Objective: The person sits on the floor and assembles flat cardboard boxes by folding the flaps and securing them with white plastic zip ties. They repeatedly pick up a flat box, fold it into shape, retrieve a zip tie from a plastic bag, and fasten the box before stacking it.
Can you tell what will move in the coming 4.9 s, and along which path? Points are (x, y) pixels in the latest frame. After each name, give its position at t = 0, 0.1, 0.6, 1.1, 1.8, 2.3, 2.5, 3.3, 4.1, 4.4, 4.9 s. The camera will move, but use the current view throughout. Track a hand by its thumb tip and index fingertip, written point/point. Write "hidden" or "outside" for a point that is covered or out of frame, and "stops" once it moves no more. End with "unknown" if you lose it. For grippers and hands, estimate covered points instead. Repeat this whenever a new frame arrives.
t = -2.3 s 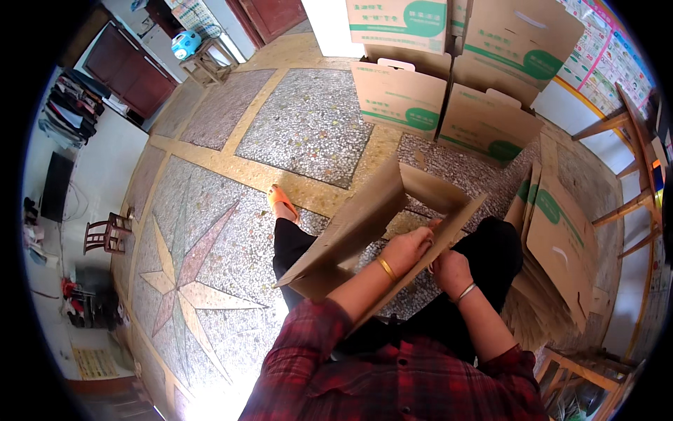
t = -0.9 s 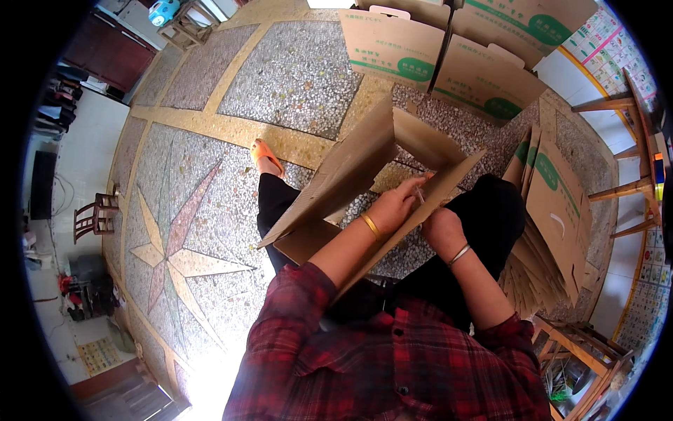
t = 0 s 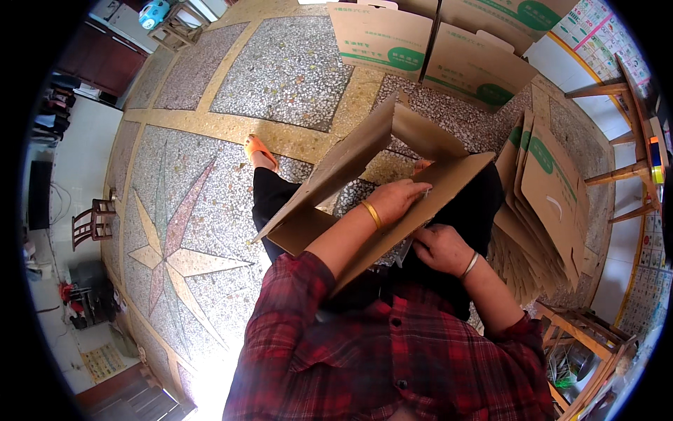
brown cardboard box: (370, 187) (370, 188) (367, 180) (368, 173) (358, 180) (358, 179) (356, 176) stops
white plastic handle strip: (407, 249) (406, 248) (425, 231) (430, 223) (422, 214) (416, 206) (411, 202) (415, 204) hidden hidden hidden
left hand: (417, 198)/(427, 187) (418, 197)/(426, 188) (422, 203)/(424, 203) (418, 202)/(430, 187) (382, 226)/(386, 216) (376, 226)/(375, 221) (374, 221)/(372, 220) (375, 221)/(374, 216) (372, 217)/(371, 214) (374, 224)/(379, 217) (372, 219)/(373, 216)
right hand: (416, 247)/(413, 238) (414, 249)/(413, 240) (417, 257)/(425, 252) (432, 256)/(437, 252) (410, 250)/(419, 245) (391, 239)/(400, 236) (385, 232)/(393, 229) (387, 231)/(386, 222) (388, 231)/(386, 227) (391, 229)/(389, 226) (391, 226)/(391, 222)

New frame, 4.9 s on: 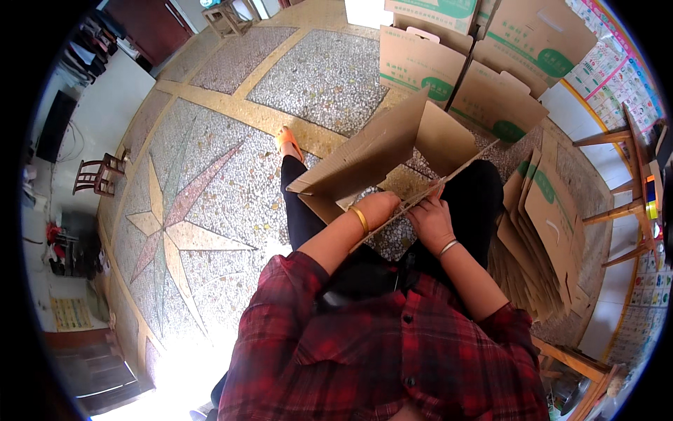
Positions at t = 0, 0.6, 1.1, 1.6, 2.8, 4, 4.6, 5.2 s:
brown cardboard box: (389, 163) (386, 165) (390, 163) (399, 170) (403, 196) (400, 189) (396, 166) (397, 157)
left hand: (393, 209)/(394, 207) (393, 214)/(396, 210) (389, 215)/(387, 213) (399, 220)/(394, 218) (398, 222)/(404, 218) (405, 226)/(404, 223) (395, 211)/(400, 208) (394, 208)/(400, 202)
right hand: (412, 213)/(412, 211) (409, 217)/(407, 213) (415, 220)/(416, 217) (414, 199)/(409, 196) (424, 220)/(426, 221) (416, 218)/(419, 217) (439, 202)/(443, 196) (425, 228)/(427, 221)

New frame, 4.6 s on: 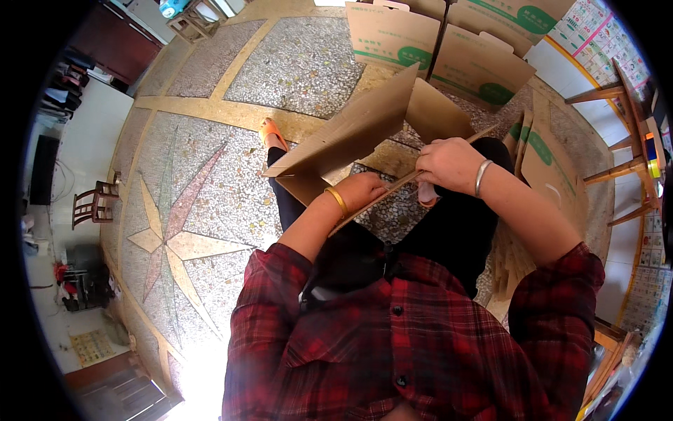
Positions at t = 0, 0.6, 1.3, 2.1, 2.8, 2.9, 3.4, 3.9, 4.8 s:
brown cardboard box: (376, 145) (376, 136) (380, 141) (387, 151) (389, 142) (390, 143) (401, 157) (395, 155) (404, 133)
white plastic handle strip: hidden hidden (418, 194) (424, 179) (434, 169) (435, 169) (440, 158) (445, 147) (460, 129)
left hand: (383, 193)/(388, 188) (381, 189)/(387, 182) (412, 200)/(414, 168) (391, 185)/(398, 168) (402, 182)/(405, 165) (403, 183)/(406, 165) (384, 151)/(381, 116) (348, 152)/(361, 134) (336, 100)/(360, 73)
right hand: (426, 179)/(429, 172) (415, 208)/(417, 200) (426, 190)/(426, 181) (432, 185)/(435, 181) (460, 163)/(456, 149) (464, 154)/(458, 136) (450, 163)/(434, 139) (450, 118)/(458, 105) (457, 115)/(465, 108)

